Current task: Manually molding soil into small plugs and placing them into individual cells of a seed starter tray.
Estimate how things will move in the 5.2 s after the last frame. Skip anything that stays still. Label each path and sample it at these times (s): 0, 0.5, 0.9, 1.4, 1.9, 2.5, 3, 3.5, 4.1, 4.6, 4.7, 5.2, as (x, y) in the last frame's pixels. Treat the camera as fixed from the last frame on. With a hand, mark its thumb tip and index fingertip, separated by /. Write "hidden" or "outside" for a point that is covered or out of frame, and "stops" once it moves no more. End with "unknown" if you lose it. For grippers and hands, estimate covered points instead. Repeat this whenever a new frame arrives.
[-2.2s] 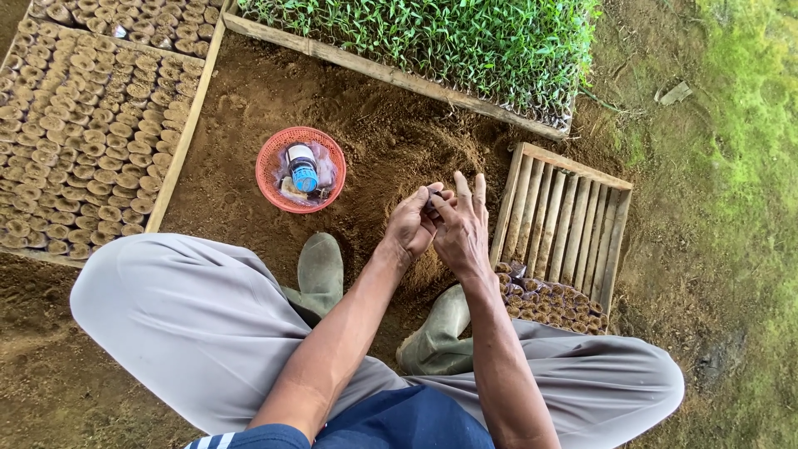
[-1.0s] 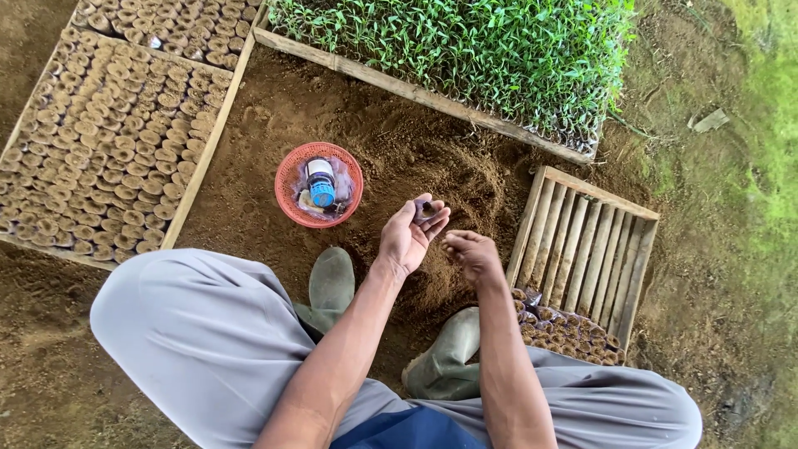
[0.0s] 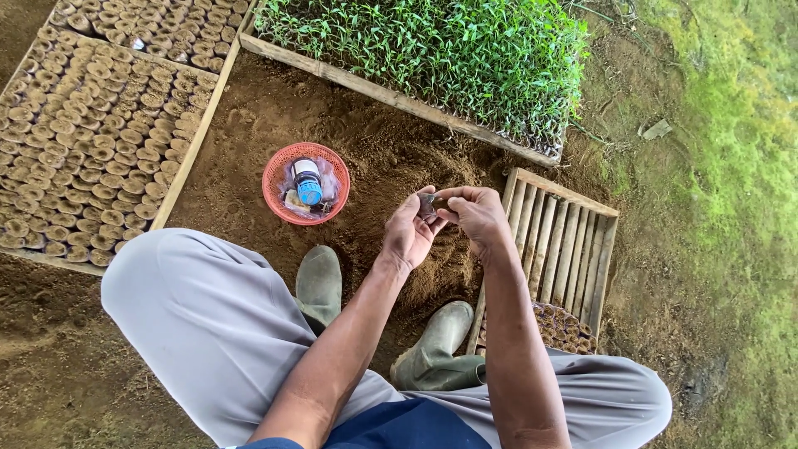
left hand: (413, 196)/(428, 188) (414, 194)/(431, 188) (415, 193)/(436, 188) (409, 189)/(434, 185) (395, 193)/(419, 188) (391, 188)/(414, 186) (404, 187)/(424, 189) stops
right hand: (451, 202)/(444, 194) (456, 203)/(448, 183) (457, 224)/(438, 196) (461, 222)/(452, 192) (431, 232)/(438, 220) (432, 227)/(435, 221) (432, 196)/(432, 188) (448, 203)/(433, 193) (431, 199)/(436, 190) (443, 205)/(444, 195) (436, 214)/(437, 194) (437, 224)/(424, 200)

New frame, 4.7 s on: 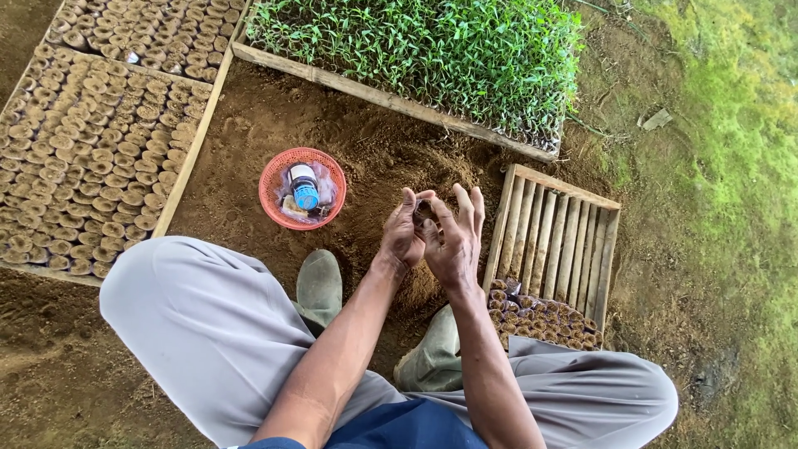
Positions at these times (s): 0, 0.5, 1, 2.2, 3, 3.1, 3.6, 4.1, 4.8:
small soil-filled plastic sleeve: (424, 213) (424, 212) (423, 209) (442, 211) (417, 212) (414, 212) (421, 212) (423, 214) (436, 219)
left hand: (401, 191)/(427, 193) (405, 189)/(429, 200) (397, 189)/(426, 198) (423, 202)/(436, 192) (398, 197)/(415, 189) (397, 198)/(414, 189) (404, 199)/(417, 191) (406, 197)/(422, 191) (418, 204)/(434, 197)
right hand: (432, 219)/(433, 200) (434, 230)/(420, 206) (425, 225)/(428, 212) (452, 236)/(438, 208) (412, 255)/(410, 254) (420, 245)/(418, 241) (434, 209)/(426, 198) (433, 200)/(438, 199) (454, 213)/(456, 215)

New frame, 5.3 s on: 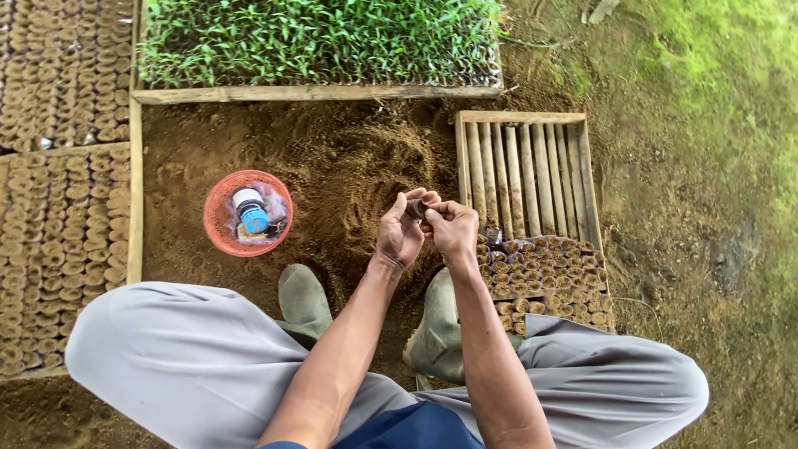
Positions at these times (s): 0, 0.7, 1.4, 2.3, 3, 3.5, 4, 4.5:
small soil-filled plastic sleeve: (416, 210) (499, 222) (494, 224) (484, 233) (478, 238) (483, 228) (478, 233) (481, 234)
soil plug in shiny purplish sleeve: (494, 237) (494, 237) (489, 222) (486, 218) hidden hidden hidden hidden
left hand: (397, 192)/(420, 188) (464, 231)/(467, 228) (461, 231)/(467, 229) (470, 239)/(473, 247) (463, 252)/(471, 252) (458, 250)/(469, 244) (465, 239)/(470, 234) (468, 231)/(475, 223)
right hand: (430, 211)/(430, 209) (508, 220)/(505, 217) (499, 222)/(497, 220) (494, 228)/(489, 229) (493, 236)/(482, 234) (482, 238)/(477, 240) (488, 216)/(491, 226) (486, 231)/(482, 228)

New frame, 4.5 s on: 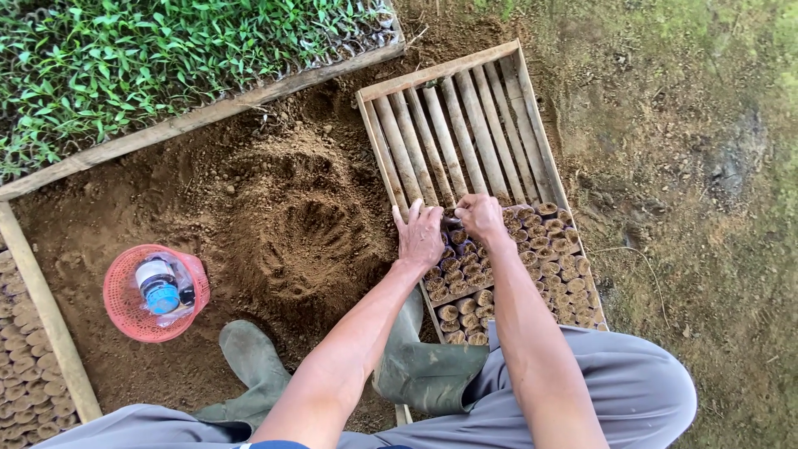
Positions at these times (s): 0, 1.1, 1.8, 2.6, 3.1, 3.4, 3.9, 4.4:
left hand: (433, 227)/(441, 215) (436, 238)/(430, 234) stops
right hand: (457, 216)/(453, 213) (470, 226)/(451, 211) (447, 233)/(445, 234) (446, 235)/(446, 237) (439, 216)/(439, 212) (432, 220)/(431, 211) (437, 214)/(432, 219) (440, 235)/(437, 228)

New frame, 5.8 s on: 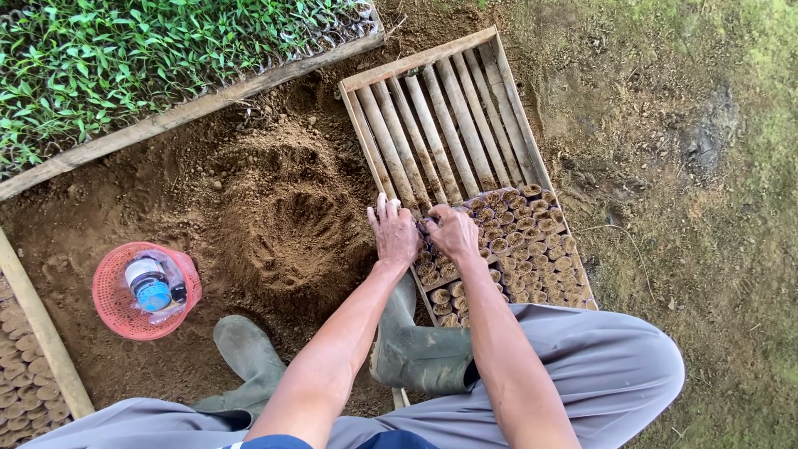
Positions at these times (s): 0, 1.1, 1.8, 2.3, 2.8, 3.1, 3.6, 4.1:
left hand: (410, 225)/(408, 222) (406, 224)/(413, 222) (415, 225)/(416, 228) (415, 222)/(418, 222) (406, 233)/(418, 219) (409, 227)/(419, 209) (409, 223)/(413, 221) (407, 236)/(424, 220)

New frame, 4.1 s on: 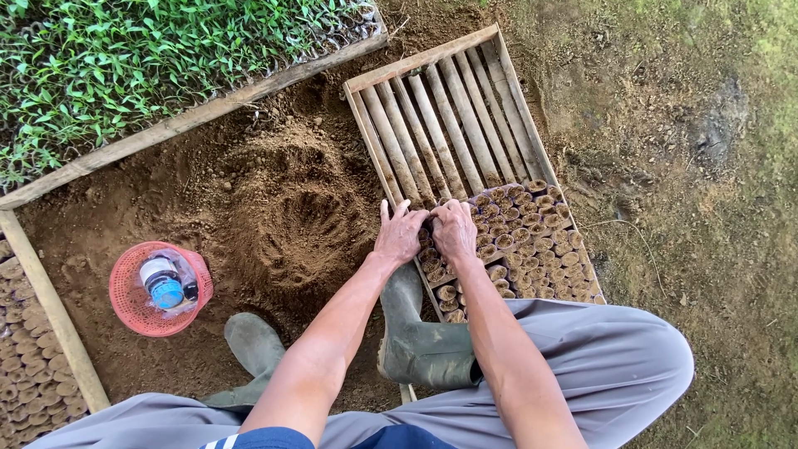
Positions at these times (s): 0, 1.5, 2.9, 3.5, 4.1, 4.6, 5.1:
left hand: (409, 232)/(426, 215) (421, 241)/(432, 212) (408, 236)/(424, 208) (432, 226)/(430, 220) (425, 213)/(426, 216) (419, 229)/(440, 209) (405, 241)/(422, 213)
right hand: (437, 217)/(433, 217) (459, 215)/(436, 208) (439, 213)/(438, 214) (447, 203)/(446, 203) (449, 208)/(449, 206) (461, 218)/(443, 204) (452, 239)/(434, 214)

